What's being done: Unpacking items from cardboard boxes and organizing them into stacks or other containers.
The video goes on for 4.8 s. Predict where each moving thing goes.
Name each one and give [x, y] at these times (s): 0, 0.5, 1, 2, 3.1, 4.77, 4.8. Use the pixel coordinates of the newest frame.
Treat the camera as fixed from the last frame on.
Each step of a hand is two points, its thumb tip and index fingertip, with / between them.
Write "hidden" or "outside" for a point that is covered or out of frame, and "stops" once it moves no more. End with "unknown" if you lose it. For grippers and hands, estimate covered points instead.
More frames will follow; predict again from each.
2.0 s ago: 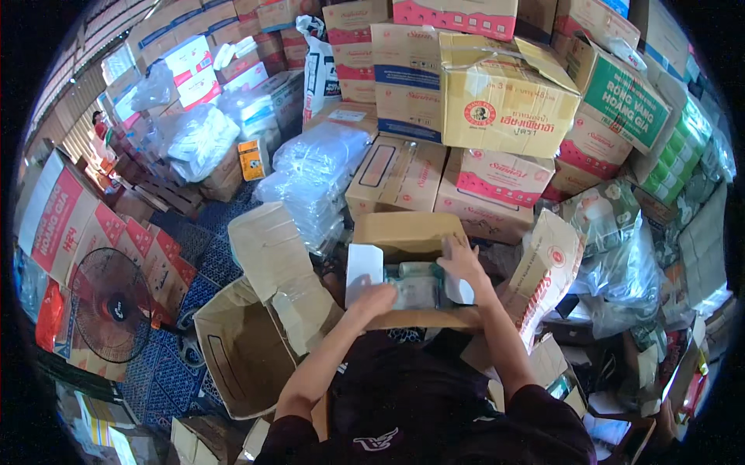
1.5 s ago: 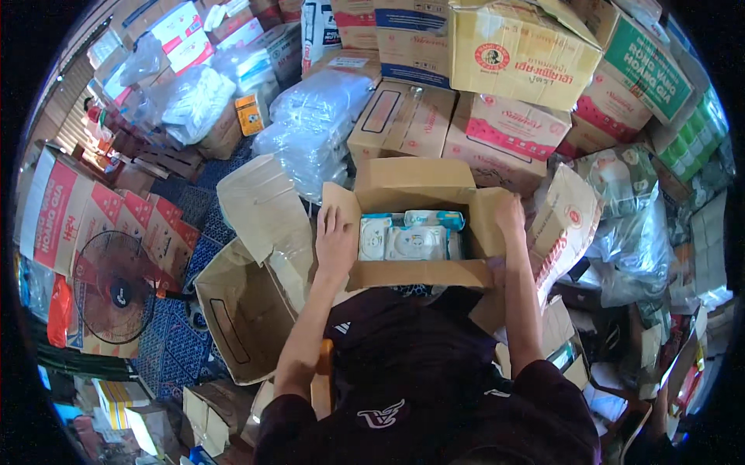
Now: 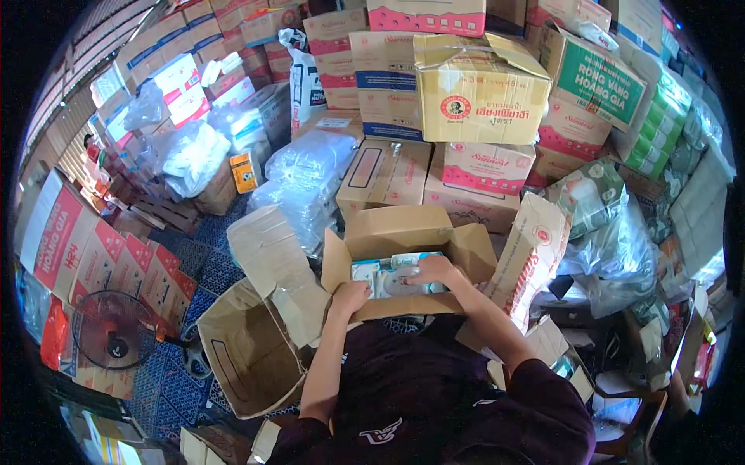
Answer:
white and teal wipes pack: [399, 282] [398, 282] [395, 282] [361, 257] [245, 321] [265, 322] [265, 322]
white and teal wipes pack: [413, 259] [413, 259] [413, 259] [413, 259] [413, 259] [395, 257] [393, 254]
left hand: [370, 291]/[368, 291] [376, 291]/[370, 288] [376, 293]/[370, 287] [349, 252]/[345, 248] [235, 332]/[242, 329] [348, 267]/[352, 263] [353, 268]/[358, 265]
right hand: [407, 284]/[427, 273] [408, 288]/[421, 272] [408, 291]/[421, 268] [398, 260]/[389, 262] [404, 291]/[395, 286] [407, 264]/[413, 247] [406, 263]/[411, 244]

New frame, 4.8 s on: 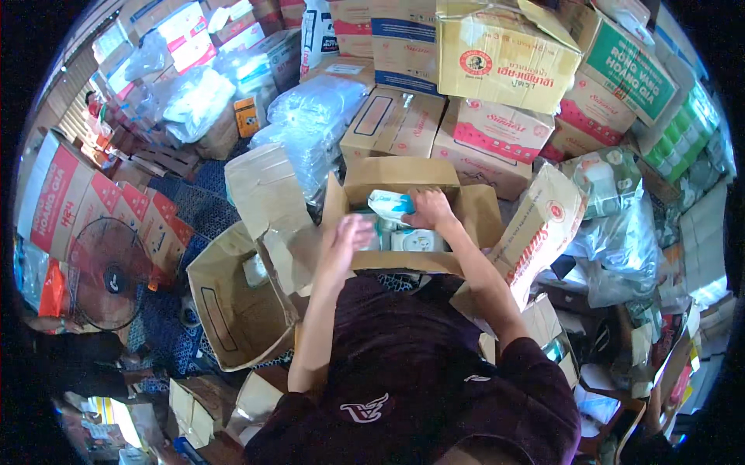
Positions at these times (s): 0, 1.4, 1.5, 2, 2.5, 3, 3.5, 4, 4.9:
white and teal wipes pack: [393, 207] [234, 296] [242, 300] [234, 285] stops
white and teal wipes pack: [416, 241] [416, 241] [416, 241] [416, 241] [416, 241] [419, 242] [414, 242] [384, 216] [275, 237]
left hand: [348, 217]/[354, 215] [220, 285]/[220, 299] [225, 291]/[224, 302] [242, 300]/[242, 299] [223, 238]/[220, 230] [390, 241]/[377, 214] [346, 225]/[337, 208] [367, 208]/[356, 209] [263, 211]/[256, 207]
right hand: [407, 217]/[414, 198] [402, 213]/[403, 195] [401, 218]/[402, 199] [400, 233]/[401, 215] [410, 240]/[412, 229] [412, 246]/[423, 232] [417, 237]/[424, 230] [395, 202]/[391, 212] [385, 238]/[377, 227]

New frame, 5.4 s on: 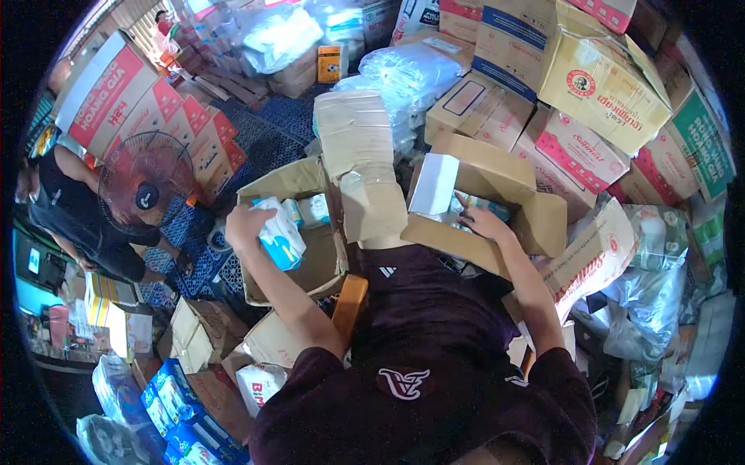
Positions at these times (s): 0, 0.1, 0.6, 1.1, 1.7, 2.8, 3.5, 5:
white and teal wipes pack: [277, 234] [283, 233] [318, 236] stops
white and teal wipes pack: [454, 202] [454, 202] [454, 202] [454, 202] [454, 202] [437, 197] [490, 200] [256, 209]
left hand: [273, 214]/[255, 215] [273, 215]/[259, 216] [310, 231]/[307, 233] [366, 161]/[368, 152] [438, 202]/[437, 183] [432, 194]/[428, 178] [432, 182]/[422, 175] [241, 197]/[237, 198]
right hand: [460, 220]/[459, 197] [461, 221]/[461, 203] [466, 222]/[462, 199] [464, 234]/[463, 224] [461, 217]/[458, 206] [438, 189]/[436, 192] [502, 175]/[481, 177] [457, 207]/[447, 192]

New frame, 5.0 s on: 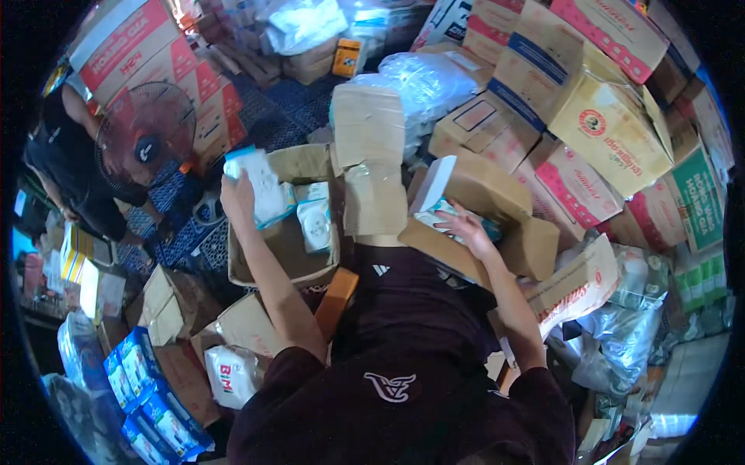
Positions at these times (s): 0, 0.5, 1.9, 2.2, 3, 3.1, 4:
white and teal wipes pack: [257, 185] [280, 214] hidden [293, 243] stops
white and teal wipes pack: hidden hidden [476, 242] [476, 242] [467, 250] [470, 247] [471, 223]
left hand: [244, 169]/[239, 170] [264, 217]/[265, 213] [314, 184]/[306, 181] [454, 214]/[464, 198] [436, 226]/[436, 215] [436, 226]/[435, 216] [445, 216]/[439, 211]
right hand: [457, 218]/[448, 202] [456, 218]/[450, 204] [446, 207]/[443, 182] [439, 200]/[429, 176] [462, 259]/[469, 248] [463, 259]/[471, 248] [481, 220]/[466, 211]

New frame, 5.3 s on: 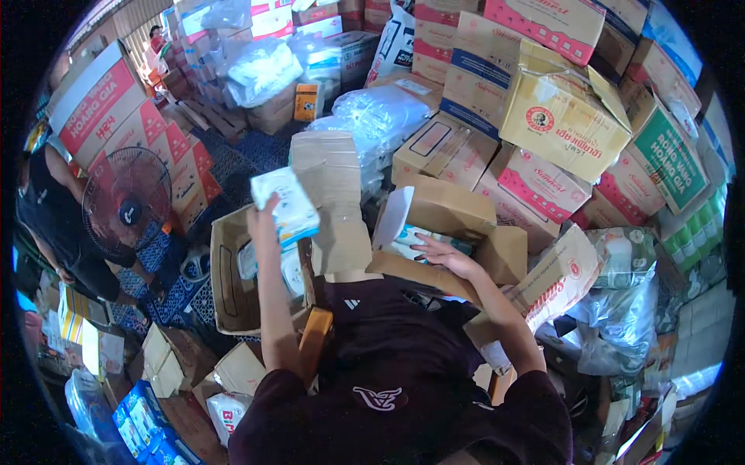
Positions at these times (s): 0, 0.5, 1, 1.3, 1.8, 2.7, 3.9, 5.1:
white and teal wipes pack: [285, 206] [247, 272] [251, 286] [253, 294] stops
white and teal wipes pack: [409, 249] [409, 249] [409, 249] [409, 249] [409, 249] [409, 249] [399, 258] [398, 260]
left hand: [276, 197]/[274, 198] [246, 263]/[234, 264] [246, 283]/[242, 285] [246, 276]/[242, 280] [305, 244]/[296, 252] [303, 224]/[302, 225] [354, 219]/[367, 194] [392, 224]/[390, 220]
right hand: [428, 258]/[419, 235] [428, 260]/[420, 237] [428, 263]/[422, 241] [426, 265]/[417, 244] [392, 251]/[383, 224] [398, 221]/[390, 199] [409, 263]/[410, 252] [407, 270]/[415, 257]

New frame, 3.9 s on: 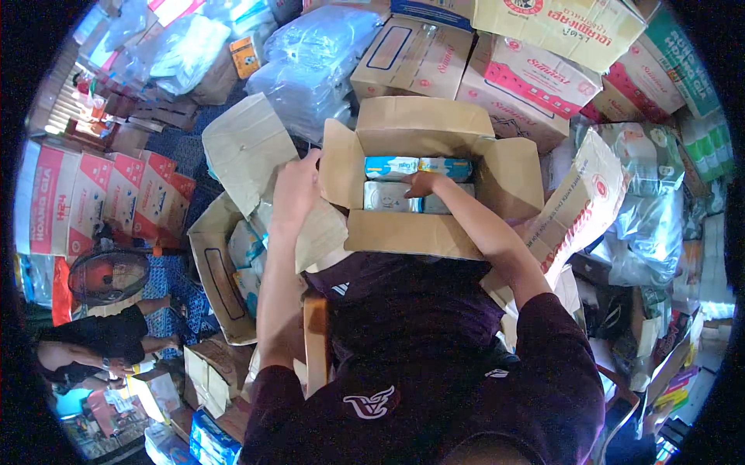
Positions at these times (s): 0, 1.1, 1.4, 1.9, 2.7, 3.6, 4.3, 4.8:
white and teal wipes pack: [390, 196] [389, 199] [392, 194] [416, 155] [194, 232] [260, 224] [253, 230] [253, 230]
left hand: [315, 183]/[319, 149] [358, 182]/[353, 177] [388, 201]/[386, 197] [385, 198]/[382, 193] [188, 223]/[185, 223] [270, 225]/[273, 231] [373, 190]/[378, 186] [390, 202]/[391, 199]
right hand: [403, 199]/[401, 184] [402, 209]/[409, 188] [404, 207]/[405, 185] [436, 154]/[430, 150] [406, 183]/[396, 185] [419, 196]/[421, 190] [446, 179]/[450, 165] [444, 170]/[444, 163]

